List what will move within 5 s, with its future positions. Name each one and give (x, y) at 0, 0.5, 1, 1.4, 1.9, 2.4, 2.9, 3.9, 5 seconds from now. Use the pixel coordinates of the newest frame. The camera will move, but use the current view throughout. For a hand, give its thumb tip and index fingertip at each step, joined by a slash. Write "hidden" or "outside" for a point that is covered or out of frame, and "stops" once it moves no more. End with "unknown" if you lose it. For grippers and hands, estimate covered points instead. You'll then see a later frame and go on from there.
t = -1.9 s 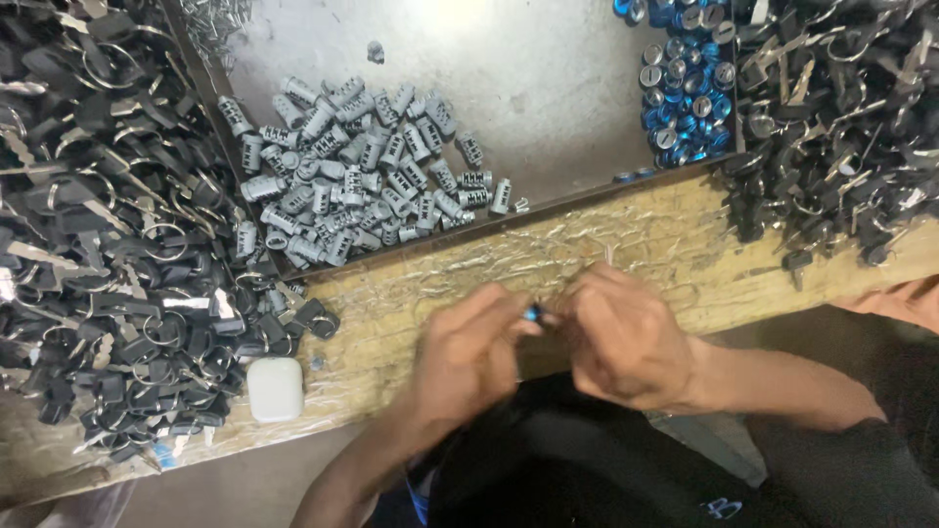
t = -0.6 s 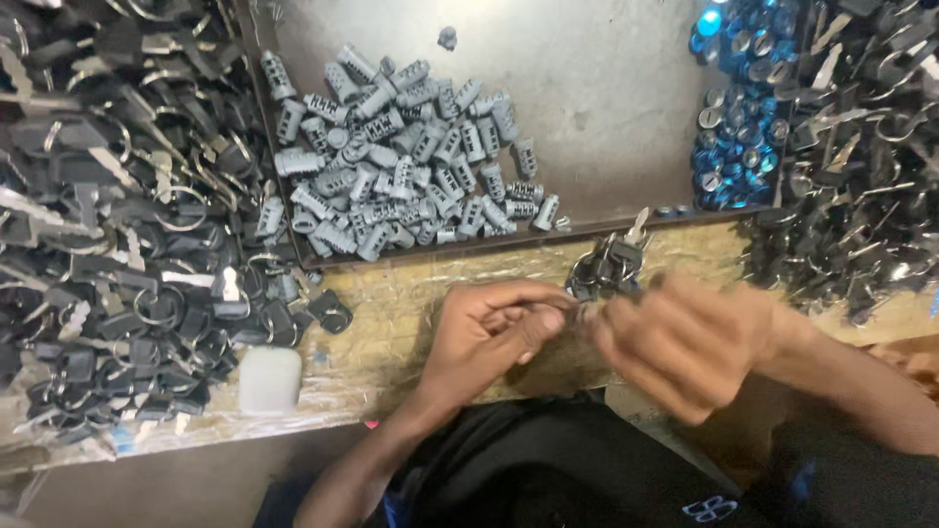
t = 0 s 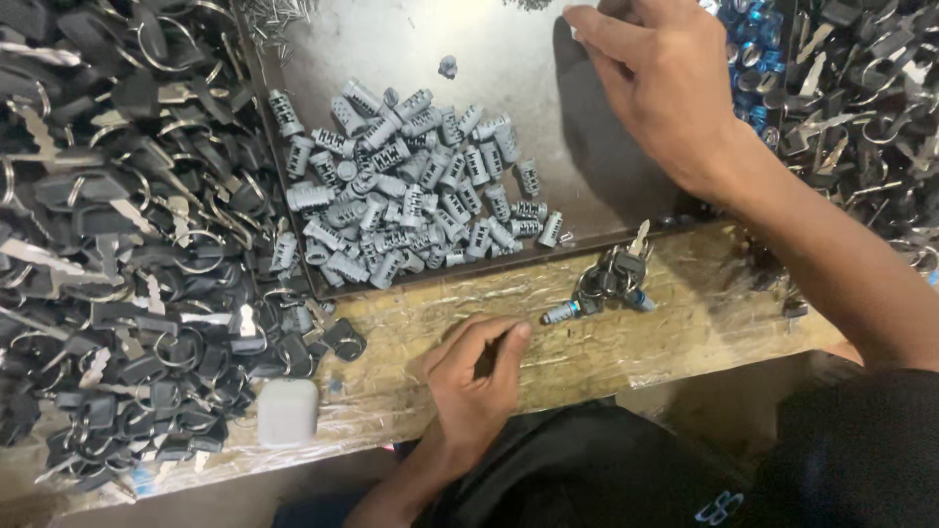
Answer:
grey lock cylinder: (528, 179) (528, 179) (528, 179) (528, 179) (528, 179) (528, 179) (528, 179) (528, 179) (606, 349)
left hand: (521, 328)/(514, 321) (527, 332)/(525, 331) (523, 323)/(523, 327) (576, 351)/(578, 353) (534, 322)/(536, 325) (538, 332)/(534, 331) (525, 322)/(524, 326) (540, 341)/(546, 334) (574, 347)/(585, 359)
right hand: (601, 47)/(582, 27) (607, 34)/(597, 19) (606, 151)/(602, 145) (603, 351)/(593, 347) (621, 203)/(615, 189) (613, 56)/(616, 47) (604, 95)/(617, 83) (581, 355)/(574, 332) (613, 354)/(616, 328)

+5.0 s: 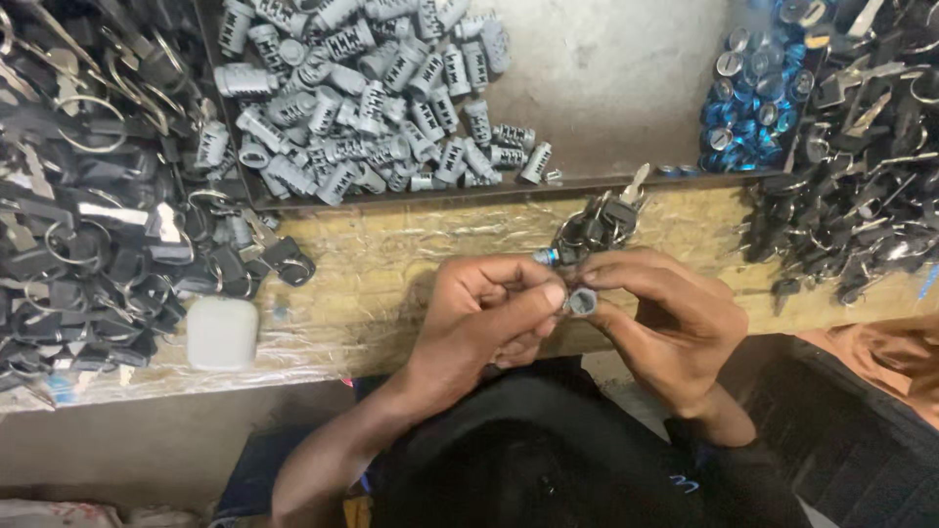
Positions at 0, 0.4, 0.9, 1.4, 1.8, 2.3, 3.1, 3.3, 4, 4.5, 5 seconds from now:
bunch of black-headed keys on a ring: (599, 226) (599, 226) (599, 226) (599, 226) (599, 226) (599, 226) (599, 226) (599, 226) (599, 226) (596, 232) (611, 296)
grey lock cylinder: (581, 302) (571, 313) (555, 314) (545, 316) (536, 320) (494, 279) (481, 269) (539, 314) (503, 309) (480, 306) (535, 298)
blue metal lock cap: hidden hidden hidden hidden hidden hidden (626, 80) (561, 321) (511, 311) (482, 305) (541, 299)
left hand: (547, 296)/(557, 310) (549, 304)/(544, 311) (539, 302)/(536, 308) (529, 310)/(520, 310) (536, 322)/(526, 303) (496, 279)/(488, 272) (483, 279)/(484, 267) (530, 313)/(528, 305) (518, 366)/(517, 348) (481, 305)/(484, 291) (546, 300)/(546, 288)
right hand: (588, 309)/(595, 281) (576, 316)/(596, 294) (550, 323)/(578, 310) (551, 315)/(567, 314) (527, 330)/(553, 319) outside (637, 107)/(629, 82) (589, 314)/(594, 297) (529, 386)/(545, 352) (562, 267)/(591, 232) (650, 287)/(620, 292)

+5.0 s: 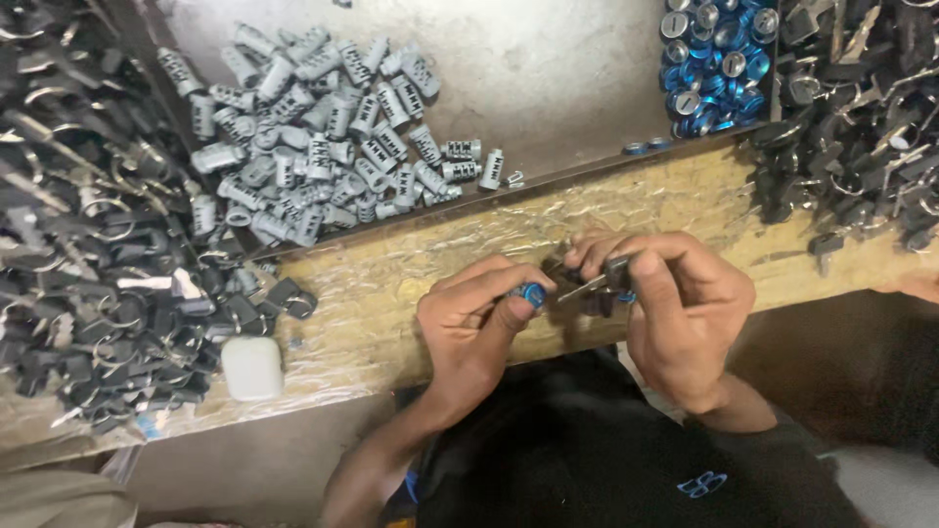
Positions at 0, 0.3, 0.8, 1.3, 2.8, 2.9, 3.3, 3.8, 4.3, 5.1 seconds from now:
bunch of black-headed keys on a ring: (594, 282) (595, 303) (539, 289) (560, 307) (560, 248) stops
grey lock cylinder: (524, 295) (513, 296) (498, 293) (616, 240) hidden hidden hidden hidden hidden hidden
blue metal lock cap: (533, 295) (520, 294) (505, 293) (606, 261) hidden hidden hidden hidden hidden hidden
left hand: (533, 296)/(540, 282) (514, 300)/(527, 284) (501, 296)/(502, 271) (557, 321)/(538, 256) (474, 272)/(468, 270) (466, 271)/(468, 269) (492, 278)/(501, 285) (526, 289)/(532, 292) (490, 267)/(491, 266) (495, 267)/(508, 270)
right hand: (641, 265)/(615, 275) (607, 271)/(592, 263) (536, 274)/(541, 273) (633, 258)/(618, 231) outside outside (558, 230)/(550, 225) (556, 291)/(547, 283) outside (538, 222)/(550, 209)

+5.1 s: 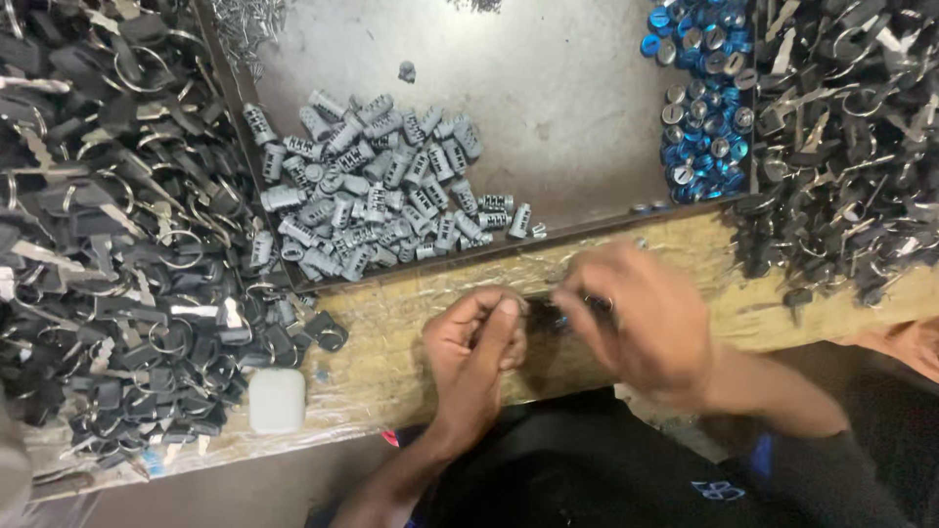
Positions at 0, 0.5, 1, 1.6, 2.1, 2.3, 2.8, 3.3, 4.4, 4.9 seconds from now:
grey lock cylinder: (519, 220) (519, 220) (519, 220) (524, 231) (562, 326) (566, 347) (548, 346) (543, 351) (512, 337) (496, 320)
blue metal lock cap: hidden hidden hidden hidden hidden hidden hidden hidden (618, 142) (593, 166)
left hand: (510, 309)/(521, 312) (526, 336)/(541, 333) (516, 332)/(530, 324) (524, 329)/(528, 329) (531, 327)/(545, 347) (536, 337)/(546, 356) (534, 344)/(528, 349) (529, 348)/(520, 355) (505, 339)/(504, 324) (496, 323)/(499, 314)
right hand: (558, 270)/(572, 260) (544, 345)/(564, 339) (542, 336)/(546, 321) (554, 235)/(539, 204) (574, 324)/(564, 298) (574, 355)/(575, 325) (557, 354)/(561, 328) (551, 355)/(552, 333) (626, 159)/(634, 147) (613, 193)/(602, 171)

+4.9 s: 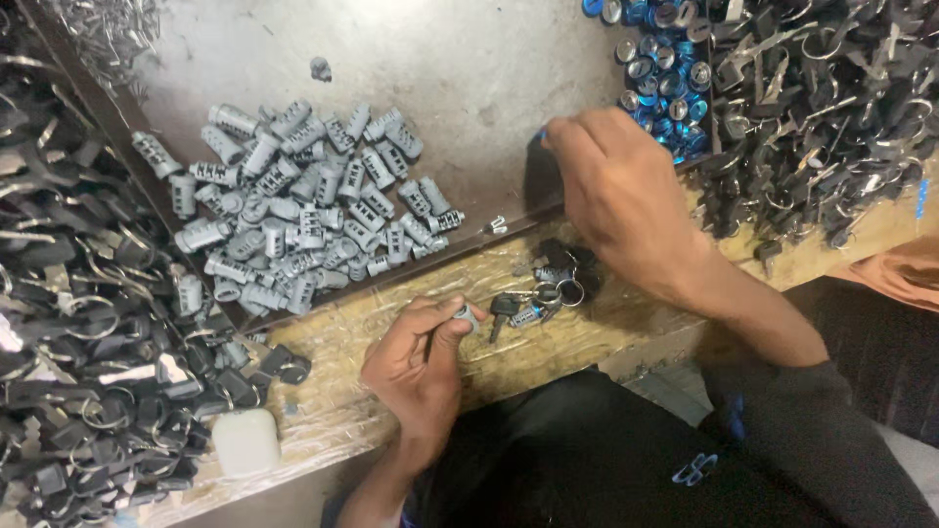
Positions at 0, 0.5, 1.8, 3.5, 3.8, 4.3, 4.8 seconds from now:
bunch of black-headed keys on a ring: (547, 287) (547, 287) (552, 295) (516, 284) stops
grey lock cylinder: (465, 314) (538, 398) (500, 311) hidden hidden hidden hidden
blue metal lock cap: (544, 136) (546, 395) (508, 309) hidden hidden hidden hidden
left hand: (467, 315)/(468, 306) (542, 396)/(532, 377) (510, 310)/(511, 295) (476, 289)/(471, 279) (469, 280)/(471, 273) (501, 325)/(511, 317) (474, 303)/(472, 303)
right hand: (568, 163)/(555, 141) (557, 401)/(554, 379) (561, 269)/(569, 266) outside outside (545, 332)/(520, 321) (494, 13)/outside

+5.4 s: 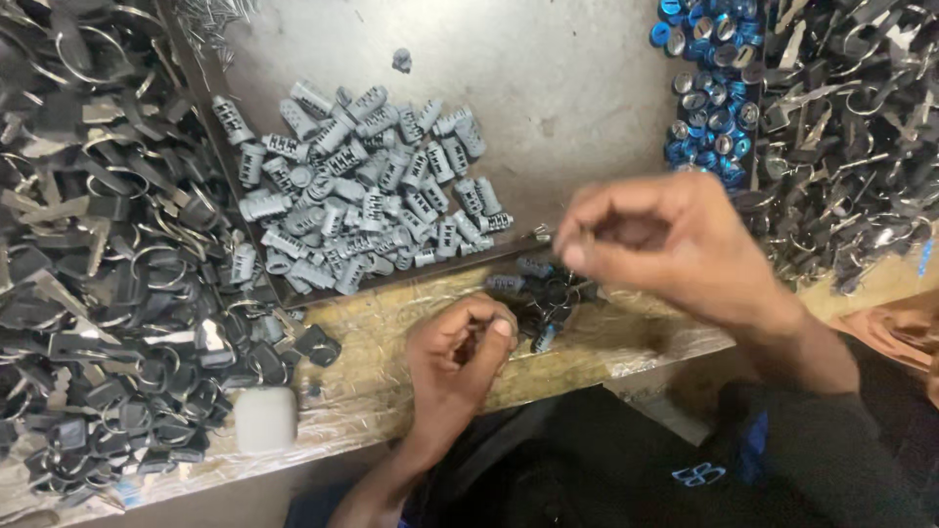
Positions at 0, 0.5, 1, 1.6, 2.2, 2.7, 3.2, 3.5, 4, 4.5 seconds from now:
left hand: (509, 322)/(512, 328) (547, 336)/(549, 330) (553, 331)/(549, 325) (541, 320)/(537, 322) (538, 319)/(531, 320) (486, 329)/(489, 333) (475, 323)/(479, 323) (477, 316)/(479, 318) (493, 304)/(493, 304) (496, 305)/(496, 304)
right hand: (570, 250)/(560, 241) (587, 324)/(568, 333) (575, 313)/(556, 319) (571, 310)/(555, 320) (550, 312)/(543, 305) outside outside/(738, 516) outside/(742, 514) unknown

